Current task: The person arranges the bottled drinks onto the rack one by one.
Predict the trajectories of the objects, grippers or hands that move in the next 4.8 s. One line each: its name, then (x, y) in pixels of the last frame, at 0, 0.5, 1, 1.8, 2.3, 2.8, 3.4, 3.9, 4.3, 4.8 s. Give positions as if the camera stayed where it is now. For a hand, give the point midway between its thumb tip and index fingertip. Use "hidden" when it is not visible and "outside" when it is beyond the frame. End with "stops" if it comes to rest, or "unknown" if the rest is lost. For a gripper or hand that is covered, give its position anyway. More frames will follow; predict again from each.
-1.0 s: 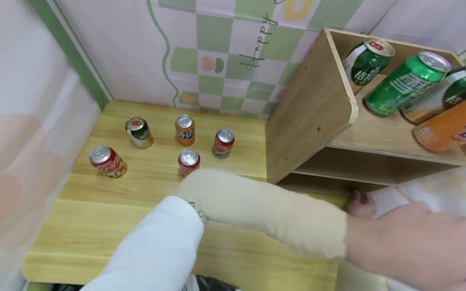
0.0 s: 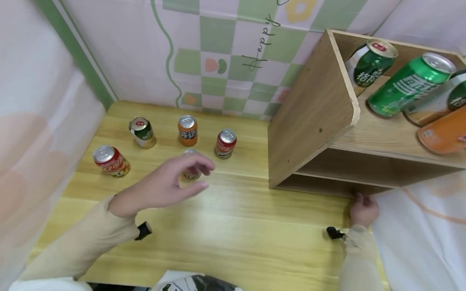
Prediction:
red cola can with purple base: (191, 168) (191, 168) (191, 168) (192, 163) (193, 163) (192, 164) (190, 166) (189, 162) (192, 150) (201, 130)
left hand: (221, 177) (182, 155) (194, 157) (201, 161) (202, 161) (202, 162) (200, 162) (199, 157) (203, 143) (213, 123)

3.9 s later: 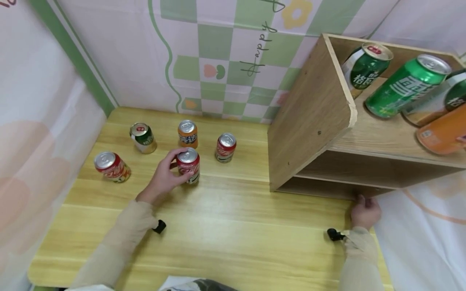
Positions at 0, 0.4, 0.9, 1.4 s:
red cola can with purple base: (189, 166) (191, 154) (199, 134) (223, 119)
left hand: (199, 161) (203, 147) (212, 127) (238, 110)

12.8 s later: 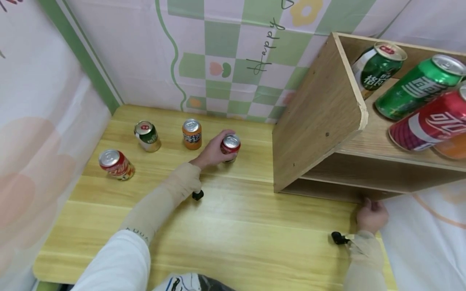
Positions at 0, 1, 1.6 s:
red cola can with striped base: (230, 147) (233, 137) (254, 119)
left hand: (245, 143) (251, 130) (276, 108)

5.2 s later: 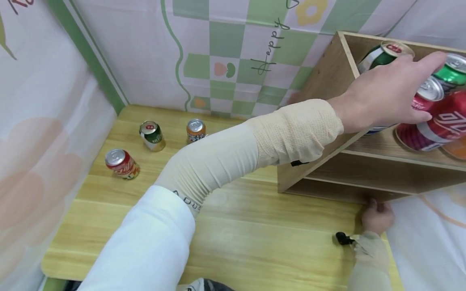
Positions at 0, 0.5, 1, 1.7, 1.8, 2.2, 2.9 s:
red cola can with striped base: (404, 105) (403, 105) (395, 104) stops
left hand: (448, 91) (444, 89) (440, 90) (443, 87) (443, 87) (440, 92) (439, 92)

